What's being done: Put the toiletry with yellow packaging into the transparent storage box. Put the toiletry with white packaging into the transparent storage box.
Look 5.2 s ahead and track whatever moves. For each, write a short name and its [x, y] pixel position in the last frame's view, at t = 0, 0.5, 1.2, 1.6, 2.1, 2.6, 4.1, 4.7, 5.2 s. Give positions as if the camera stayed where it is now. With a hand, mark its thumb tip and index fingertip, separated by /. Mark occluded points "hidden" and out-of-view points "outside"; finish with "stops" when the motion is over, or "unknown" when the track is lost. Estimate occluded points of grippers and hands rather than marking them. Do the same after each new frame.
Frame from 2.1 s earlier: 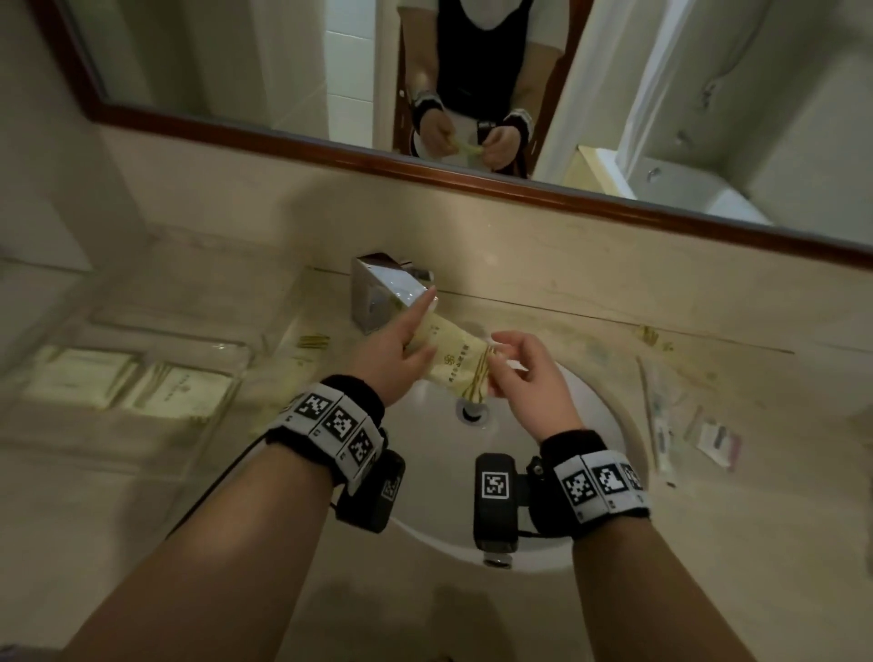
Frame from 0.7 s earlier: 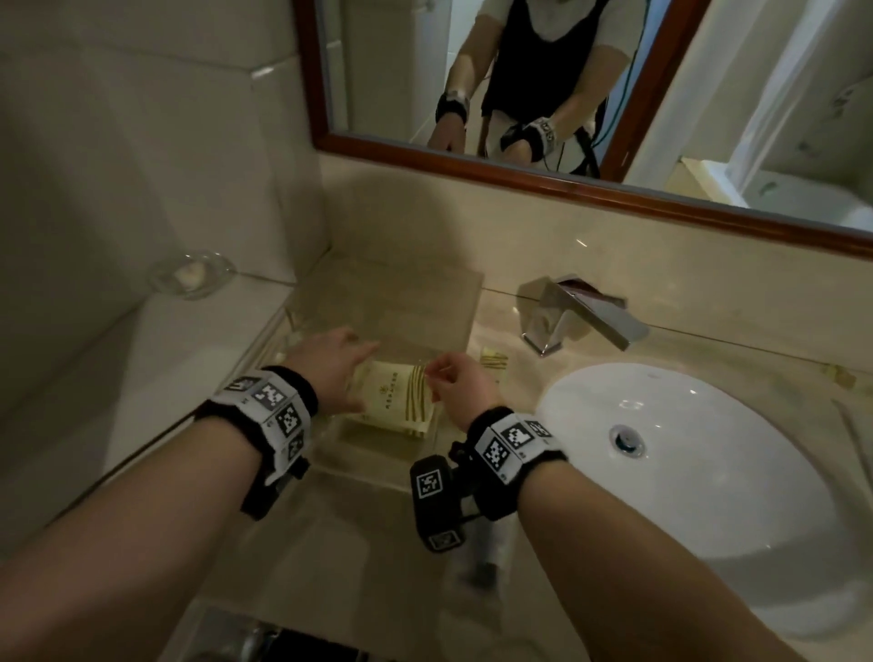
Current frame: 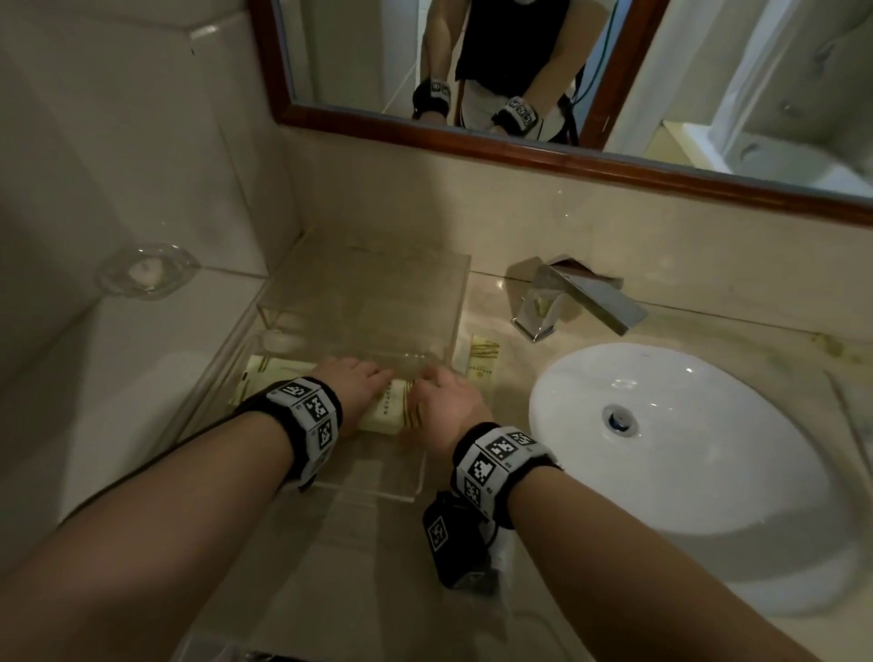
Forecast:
white packet with dark razor: [491, 566] [491, 566] [491, 566] [509, 545] [521, 513] [501, 519] [298, 443] [282, 438] hidden
left hand: [362, 421]/[395, 362] [354, 424]/[398, 362] [493, 459]/[484, 417] [491, 520]/[473, 463] [505, 557]/[469, 443] [455, 530]/[458, 471] [281, 444]/[287, 403] [253, 437]/[264, 409] [419, 414]/[422, 398]
right hand: [398, 433]/[409, 394] [424, 408]/[426, 398] [546, 474]/[538, 460] [539, 509]/[528, 468] [557, 531]/[537, 493] [507, 505]/[483, 452] [341, 458]/[324, 425] [327, 449]/[315, 431] [469, 431]/[461, 433]

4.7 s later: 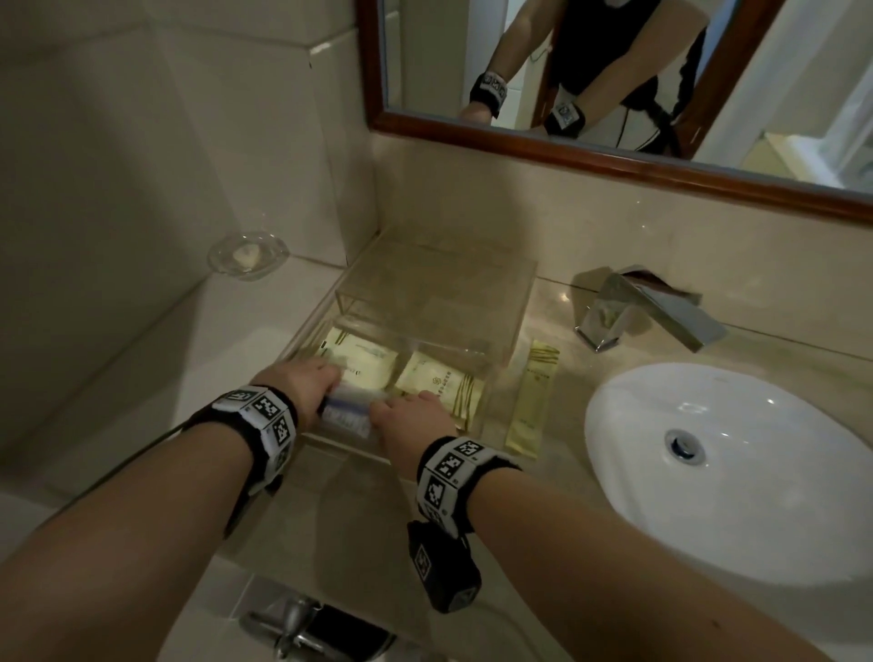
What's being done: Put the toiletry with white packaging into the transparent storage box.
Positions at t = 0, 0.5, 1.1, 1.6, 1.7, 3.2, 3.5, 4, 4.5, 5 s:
white packet with dark razor: [348, 412] hidden hidden hidden hidden [313, 394] stops
small white toiletry packet: outside outside outside outside outside outside [703, 450] [420, 412] [426, 432] [429, 434]
left hand: [323, 408]/[334, 385] [476, 405]/[479, 391] outside/[860, 508] outside outside outside [658, 446]/[633, 425] [394, 404]/[385, 393] [405, 406]/[394, 405] [400, 410]/[390, 409]
right hand: [387, 427]/[377, 410] [524, 428]/[515, 430] outside outside outside outside [695, 438]/[683, 416] [436, 401]/[436, 398] [441, 415]/[444, 393] [442, 415]/[442, 398]

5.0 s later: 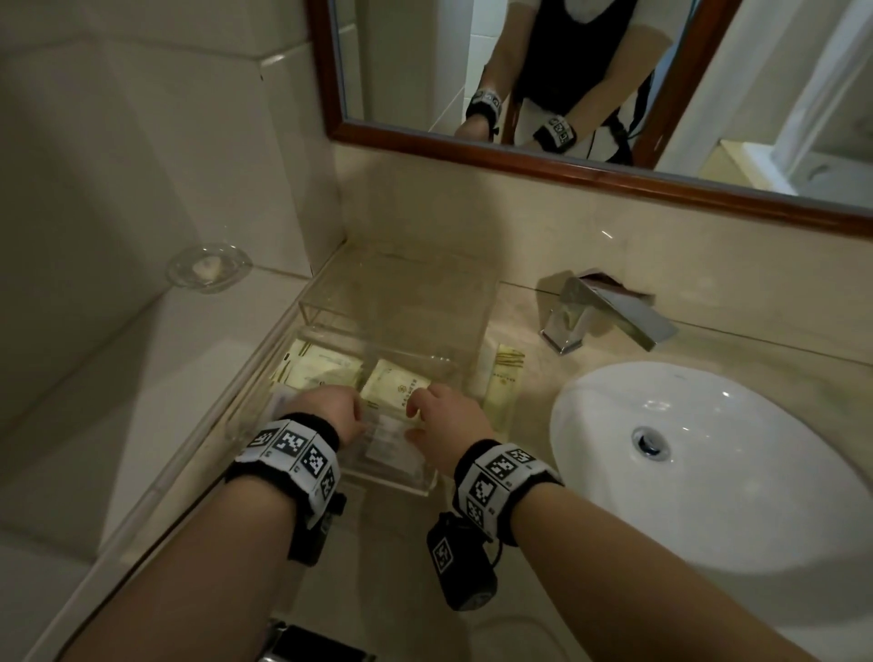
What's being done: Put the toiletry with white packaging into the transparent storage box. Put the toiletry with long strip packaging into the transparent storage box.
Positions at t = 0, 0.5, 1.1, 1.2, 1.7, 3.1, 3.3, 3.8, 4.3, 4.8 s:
small white toiletry packet: [391, 442] [400, 445] [410, 448] [410, 448] [410, 448] [410, 448] [410, 448] [410, 448] [410, 448] hidden
long white toothbrush packet: outside outside outside outside outside outside outside [766, 491] [462, 443] [321, 452]
left hand: [365, 420]/[355, 419] [454, 391]/[445, 396] [745, 458]/[729, 453] [796, 476]/[775, 471] outside/[845, 494] outside outside [669, 440]/[657, 432] [401, 408]/[409, 388] [265, 413]/[293, 401]
right hand: [406, 423]/[407, 406] [486, 407]/[482, 398] [803, 488]/[790, 484] [859, 510]/[845, 502] outside outside outside [750, 483]/[712, 470] [474, 440]/[476, 433] [376, 442]/[368, 432]

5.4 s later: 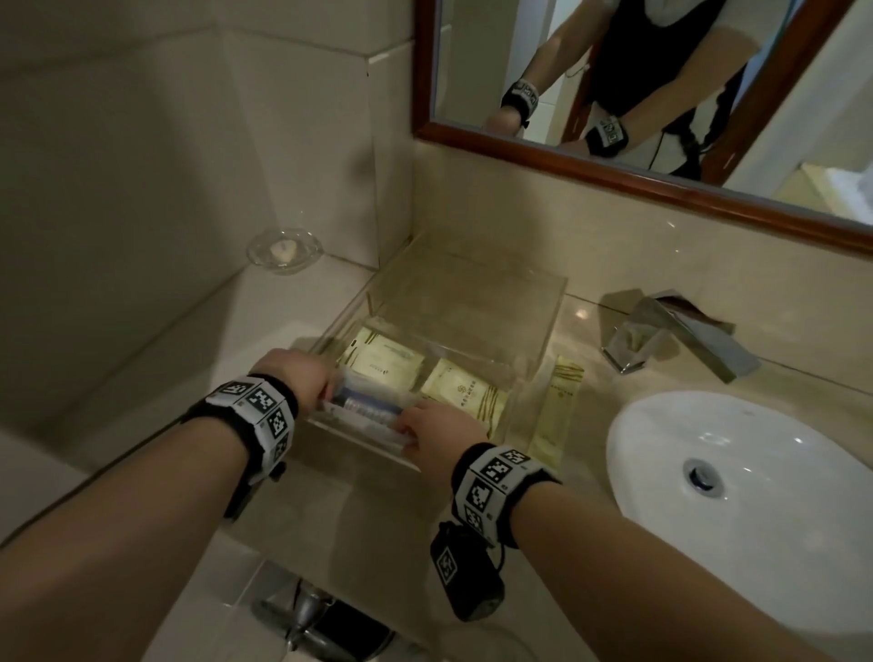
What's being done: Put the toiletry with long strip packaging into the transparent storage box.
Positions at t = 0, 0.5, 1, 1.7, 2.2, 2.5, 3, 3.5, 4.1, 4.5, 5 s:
long white toothbrush packet: [368, 420] [385, 433] stops
long white toothbrush packet: outside outside outside outside outside outside outside outside outside [686, 517] [415, 409]
left hand: [322, 395]/[329, 398] [363, 382]/[378, 378] [541, 398]/[538, 394] outside outside outside outside outside [832, 573]/[797, 537] [546, 455]/[543, 428] [339, 372]/[354, 360]
right hand: [402, 441]/[392, 423] [423, 411]/[424, 418] [572, 418]/[566, 425] outside outside outside outside outside outside [674, 486]/[663, 475] [462, 412]/[459, 404]

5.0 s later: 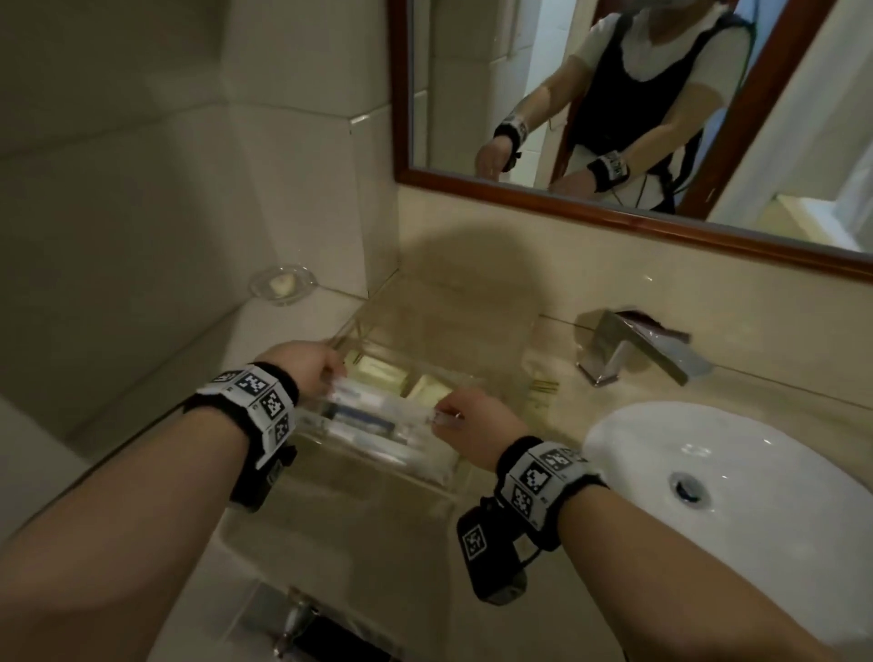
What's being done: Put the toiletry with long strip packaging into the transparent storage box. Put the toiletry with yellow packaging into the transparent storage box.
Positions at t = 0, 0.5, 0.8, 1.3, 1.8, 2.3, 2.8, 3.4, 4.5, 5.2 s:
long white toothbrush packet: [383, 404] [365, 427] [366, 434] [373, 433] [383, 432] [383, 432] [383, 432] [383, 432] [383, 432] hidden
narrow yellow toiletry packet: [539, 407] [539, 407] [539, 407] [539, 407] [539, 407] [533, 414] [565, 383] [441, 356] [422, 367] hidden
left hand: [326, 386]/[340, 376] [324, 405]/[337, 398] [331, 411]/[336, 409] [339, 412]/[346, 405] [446, 397]/[442, 397] [453, 404]/[452, 405] [491, 383]/[513, 346] [405, 331]/[414, 333] [379, 345]/[392, 350] [522, 374]/[529, 370]
right hand: [436, 418]/[435, 413] [413, 428]/[411, 429] [418, 433]/[409, 445] [420, 422]/[426, 433] [522, 442]/[577, 426] [525, 445]/[561, 427] [602, 421]/[592, 411] [484, 361]/[475, 359] [469, 380]/[461, 367] [609, 403]/[602, 404]

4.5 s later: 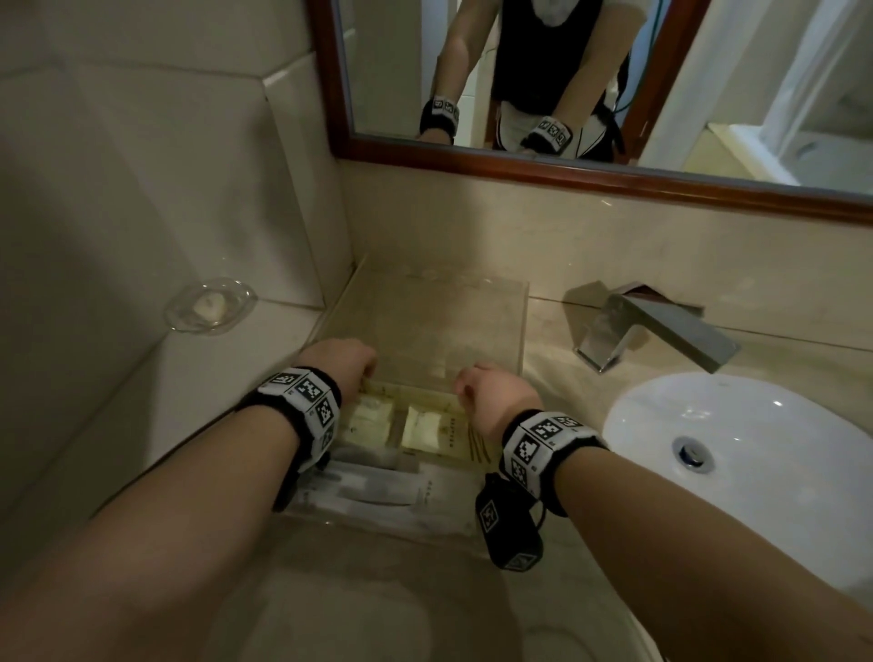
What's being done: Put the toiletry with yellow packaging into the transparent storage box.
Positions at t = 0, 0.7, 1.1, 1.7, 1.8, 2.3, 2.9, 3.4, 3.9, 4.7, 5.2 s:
narrow yellow toiletry packet: [413, 396] hidden hidden hidden hidden hidden hidden hidden [464, 406] hidden hidden
narrow yellow toiletry packet: outside outside outside outside outside outside outside [840, 446] [628, 428] [421, 389] [413, 402]
left hand: [353, 372]/[369, 374] [535, 386]/[537, 376] [782, 460]/[771, 450] outside outside outside outside outside [646, 413]/[633, 410] [385, 373]/[385, 369] [373, 383]/[379, 380]
right hand: [469, 398]/[455, 380] [637, 406]/[624, 404] outside outside outside outside outside outside [714, 452]/[697, 448] [464, 382]/[457, 378] [459, 395]/[450, 393]

